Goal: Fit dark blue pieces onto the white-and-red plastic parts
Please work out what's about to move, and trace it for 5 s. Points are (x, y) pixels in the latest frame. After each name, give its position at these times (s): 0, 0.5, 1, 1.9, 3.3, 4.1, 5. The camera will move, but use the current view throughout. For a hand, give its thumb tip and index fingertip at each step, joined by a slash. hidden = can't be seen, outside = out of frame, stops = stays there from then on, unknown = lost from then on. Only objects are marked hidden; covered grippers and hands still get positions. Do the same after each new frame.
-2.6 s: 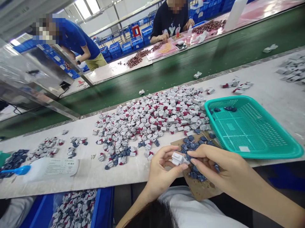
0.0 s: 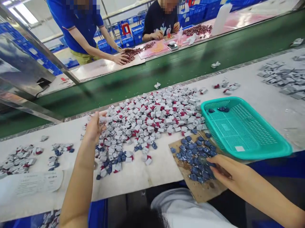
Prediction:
white plastic part: (102, 119) (157, 154) (187, 175) (188, 171) hidden hidden hidden
left hand: (100, 112)/(107, 114) (160, 160)/(152, 149) (188, 166)/(184, 164) (193, 173)/(187, 165) (84, 142)/(73, 134) (115, 96)/(113, 96) (187, 157)/(179, 151)

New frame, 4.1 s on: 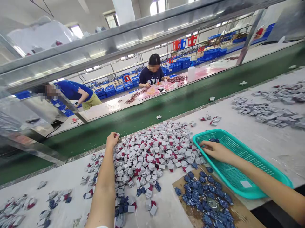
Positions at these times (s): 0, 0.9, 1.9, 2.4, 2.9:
white plastic part: hidden (182, 194) (187, 206) (196, 213) (201, 217)
dark blue piece: hidden hidden hidden (214, 205) (210, 217)
left hand: (121, 133)/(119, 132) (191, 199)/(184, 193) (193, 210)/(187, 202) (205, 221)/(195, 212) outside/(197, 215)
right hand: (201, 148)/(201, 149) (221, 209)/(229, 212) (216, 210)/(218, 212) (215, 211)/(217, 210) (212, 222)/(211, 220)

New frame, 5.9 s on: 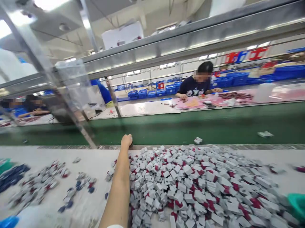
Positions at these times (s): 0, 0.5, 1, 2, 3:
left hand: (135, 138)/(132, 135) (190, 132)/(187, 129) outside outside unknown

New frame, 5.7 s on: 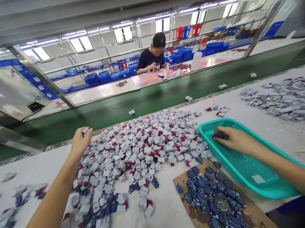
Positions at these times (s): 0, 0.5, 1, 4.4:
white plastic part: hidden (175, 212) (194, 226) hidden
right hand: (214, 135)/(215, 137) (235, 209)/(230, 207) (227, 215)/(225, 215) unknown

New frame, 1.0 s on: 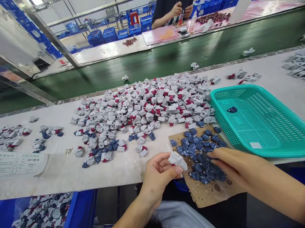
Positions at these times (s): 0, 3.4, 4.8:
white-and-red plastic part: hidden (104, 99) (120, 114)
left hand: (185, 166)/(175, 156) (107, 101)/(105, 95) (128, 116)/(119, 110)

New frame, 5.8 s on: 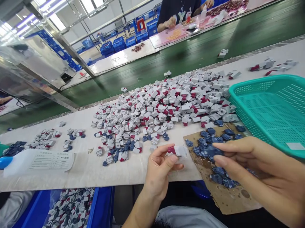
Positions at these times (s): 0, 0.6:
dark blue piece: (216, 151) (196, 152)
left hand: (179, 155)/(174, 146) (188, 155)/(182, 148)
right hand: (211, 157)/(209, 148) (197, 158)/(195, 152)

